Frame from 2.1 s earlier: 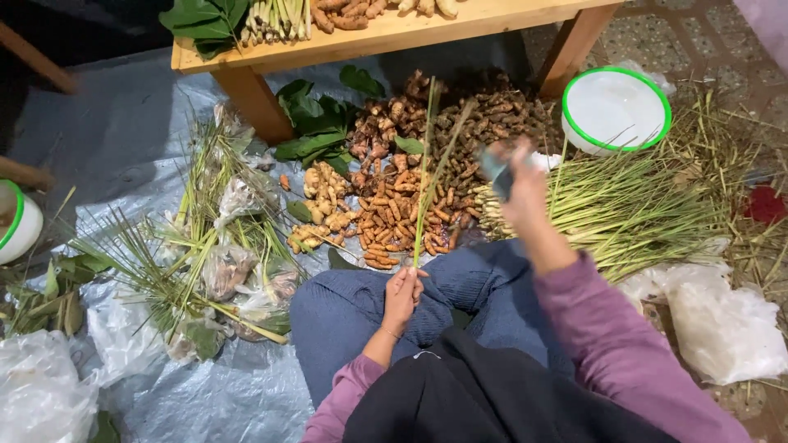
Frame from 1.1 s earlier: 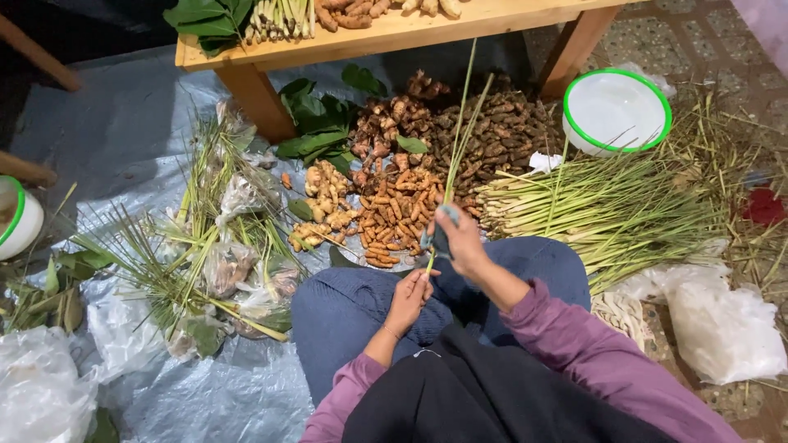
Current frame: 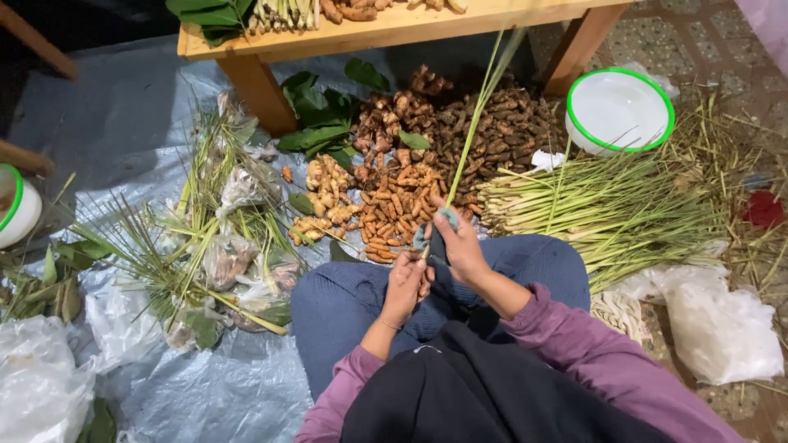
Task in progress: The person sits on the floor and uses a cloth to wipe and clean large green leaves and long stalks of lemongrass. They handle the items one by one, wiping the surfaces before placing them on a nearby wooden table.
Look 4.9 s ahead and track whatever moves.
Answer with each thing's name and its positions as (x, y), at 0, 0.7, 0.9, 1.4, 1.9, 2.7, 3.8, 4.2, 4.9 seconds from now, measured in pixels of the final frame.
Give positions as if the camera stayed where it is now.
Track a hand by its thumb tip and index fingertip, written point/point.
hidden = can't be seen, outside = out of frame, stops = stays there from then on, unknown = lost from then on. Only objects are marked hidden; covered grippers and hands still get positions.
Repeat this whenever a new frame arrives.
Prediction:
small blue-grey cloth: (436, 230) (409, 175) (381, 106) (338, 45) (326, 16) (470, 163) (551, 194) (514, 185) (445, 216)
long lemongrass stalk: (468, 148) (415, 68) outside outside outside outside hidden hidden hidden
lemongrass stalk with forked tip: hidden hidden hidden hidden hidden hidden (566, 194) (508, 186) (406, 181)
left hand: (422, 259)/(421, 255) (401, 202)/(402, 197) (358, 108)/(357, 103) (316, 8)/(316, 9) (300, 9)/(310, 10) (393, 178)/(394, 162) (403, 211)/(409, 202) (407, 215)/(422, 219) (411, 250)/(407, 242)
right hand: (436, 212)/(432, 194) (393, 167)/(393, 162) (364, 102)/(368, 79) (321, 42)/(323, 13) (310, 14)/outside (459, 170)/(461, 151) (545, 190)/(563, 186) (492, 177)/(504, 171) (430, 210)/(436, 205)

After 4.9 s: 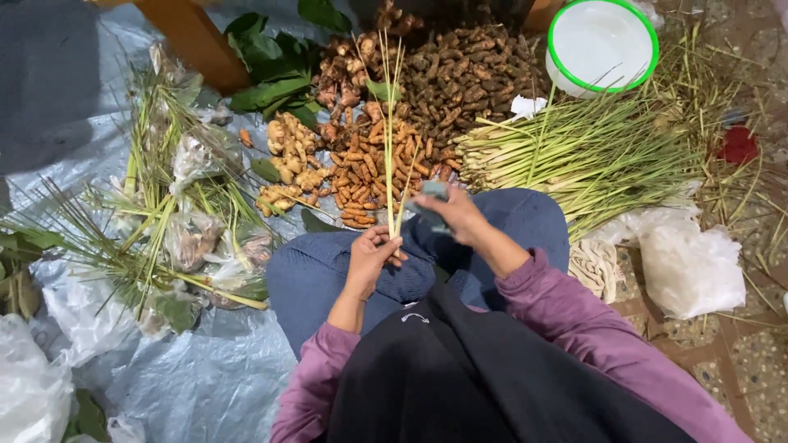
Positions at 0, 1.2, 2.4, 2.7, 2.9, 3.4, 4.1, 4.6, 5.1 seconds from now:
small blue-grey cloth: (432, 203) (518, 164) (425, 149) (435, 120) (426, 134) (396, 210) (419, 176) (411, 188) (409, 194)
lemongrass stalk with forked tip: (389, 166) (350, 140) (427, 150) (427, 147) (423, 142) (402, 147) (427, 140) (419, 143) (413, 142)
left hand: (398, 240)/(393, 230) (377, 226)/(380, 218) (404, 242)/(411, 236) (404, 242)/(410, 234) (399, 240)/(404, 231) (398, 242)/(400, 229) (403, 243)/(406, 234) (403, 243)/(408, 238) (405, 246)/(402, 242)
right hand: (416, 199)/(422, 191) (526, 141)/(526, 150) (416, 139)/(432, 120) (431, 106)/(444, 89) (412, 119)/(428, 101) (383, 208)/(390, 183) (403, 158)/(400, 157) (396, 173)/(392, 169) (391, 180)/(389, 179)

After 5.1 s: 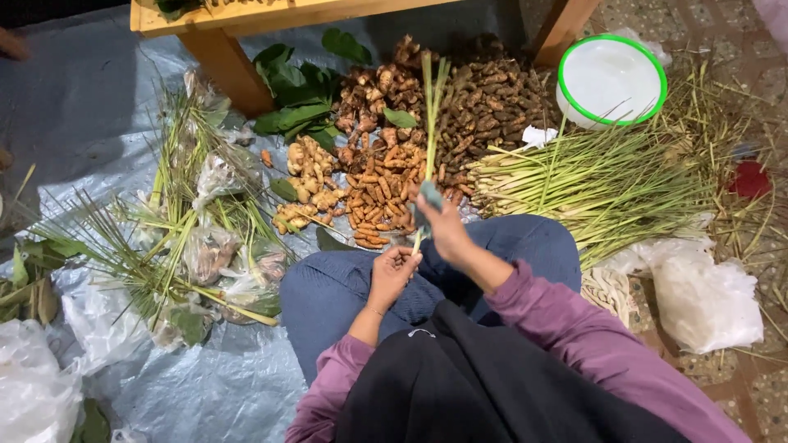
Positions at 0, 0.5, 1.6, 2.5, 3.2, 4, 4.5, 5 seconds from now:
small blue-grey cloth: (426, 204) (434, 199) (418, 238) (405, 245) (421, 230) (457, 156) (525, 108) (479, 163)
lemongrass stalk with forked tip: (431, 158) (441, 139) (358, 172) (343, 179) (408, 170) (444, 177) (470, 178) (444, 173)
left hand: (418, 258)/(415, 254) (414, 253)/(418, 250) (400, 242)/(405, 236) (390, 244)/(393, 242) (408, 249)/(416, 249) (415, 250)/(424, 255) (420, 257)/(428, 262) (415, 254)/(425, 255)
right hand: (410, 190)/(407, 190) (417, 187)/(413, 190) (412, 232)/(410, 230) (405, 253)/(405, 239) (415, 214)/(411, 214) (450, 139)/(443, 134) (525, 88)/(517, 79) (507, 136)/(478, 134)

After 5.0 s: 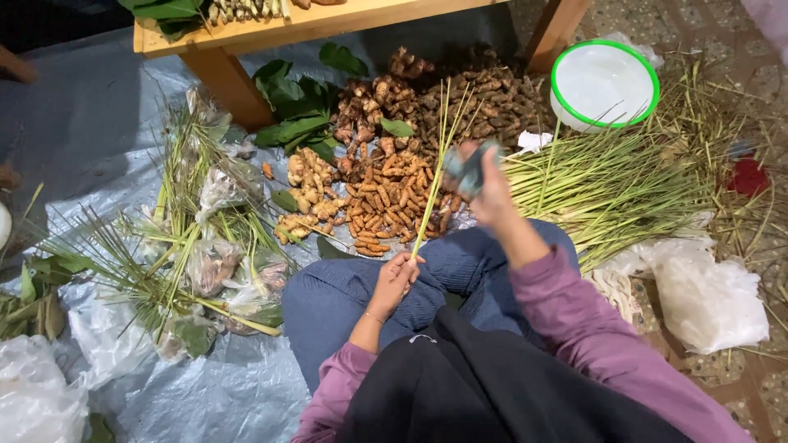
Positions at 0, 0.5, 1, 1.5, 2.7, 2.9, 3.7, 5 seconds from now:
small blue-grey cloth: (469, 167) (441, 197) (480, 144) (537, 110) (420, 227) (415, 228) (474, 145) (425, 224)
lemongrass stalk with forked tip: (437, 178) (440, 182) (455, 182) (474, 184) (430, 175) (434, 175) (460, 178) (436, 180)
right hand: (494, 140)/(467, 139) (422, 184)/(422, 174) (474, 128)/(467, 117) (545, 90)/(539, 76) (435, 227)/(414, 197) (410, 229)/(404, 220) (480, 130)/(521, 102) (437, 210)/(453, 182)

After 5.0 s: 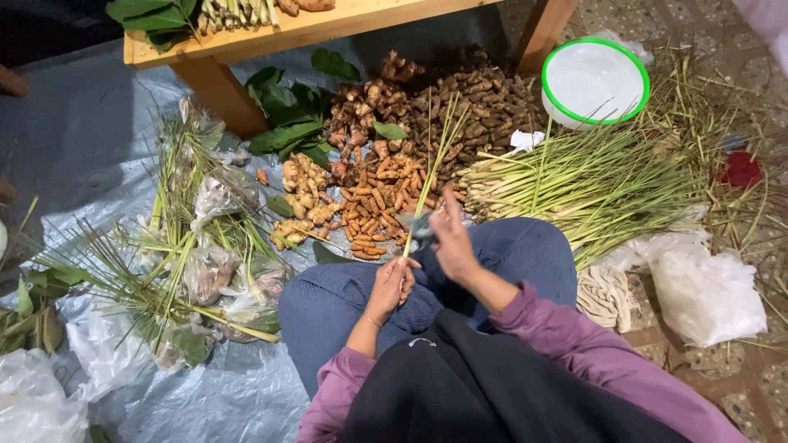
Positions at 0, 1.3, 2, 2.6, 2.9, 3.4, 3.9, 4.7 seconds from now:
small blue-grey cloth: (420, 225) (493, 123) (448, 196) (424, 198) (442, 165) (503, 117) (477, 179) (438, 195)
lemongrass stalk with forked tip: (430, 181) (455, 186) (392, 172) (426, 177) (433, 181) (460, 183) (397, 171) (437, 175)
left hand: (400, 257)/(416, 265) (407, 261)/(419, 272) (392, 257)/(399, 245) (405, 263)/(413, 258) (407, 265)/(416, 259) (412, 272)/(421, 267) (395, 259)/(404, 252) (409, 262)/(418, 257)
right hand: (431, 210)/(447, 182) (500, 98)/(532, 79) (456, 179)/(463, 160) (406, 186)/(419, 161) (432, 149)/(449, 125) (506, 96)/(529, 77) (494, 161)/(485, 159) (433, 178)/(442, 162)

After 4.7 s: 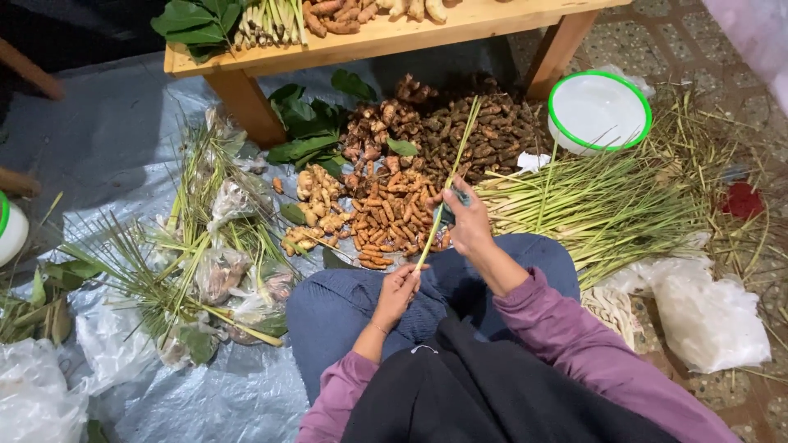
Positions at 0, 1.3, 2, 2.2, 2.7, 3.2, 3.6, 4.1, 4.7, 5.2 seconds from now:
small blue-grey cloth: (448, 207) (378, 149) (313, 18) (318, 27) (305, 42) (338, 100) (431, 197) (494, 201) hidden hidden
lemongrass stalk with forked tip: (448, 187) (359, 81) outside outside outside outside hidden hidden hidden hidden
left hand: (416, 271)/(426, 266) (369, 167)/(370, 168) (295, 38)/(281, 24) (276, 49)/(257, 24) (248, 66)/(238, 37) (299, 94)/(300, 70) (387, 200)/(390, 186) (420, 250)/(428, 239) (417, 272)/(425, 262) (415, 278)/(422, 267)
right hand: (444, 190)/(453, 176) (358, 152)/(360, 132) (297, 16)/(302, 2) (299, 27)/(303, 4) (296, 43)/(296, 20) (327, 100)/(320, 77) (431, 195)/(420, 185) (495, 209)/(490, 198) (486, 204)/(483, 197) (479, 206)/(476, 196)

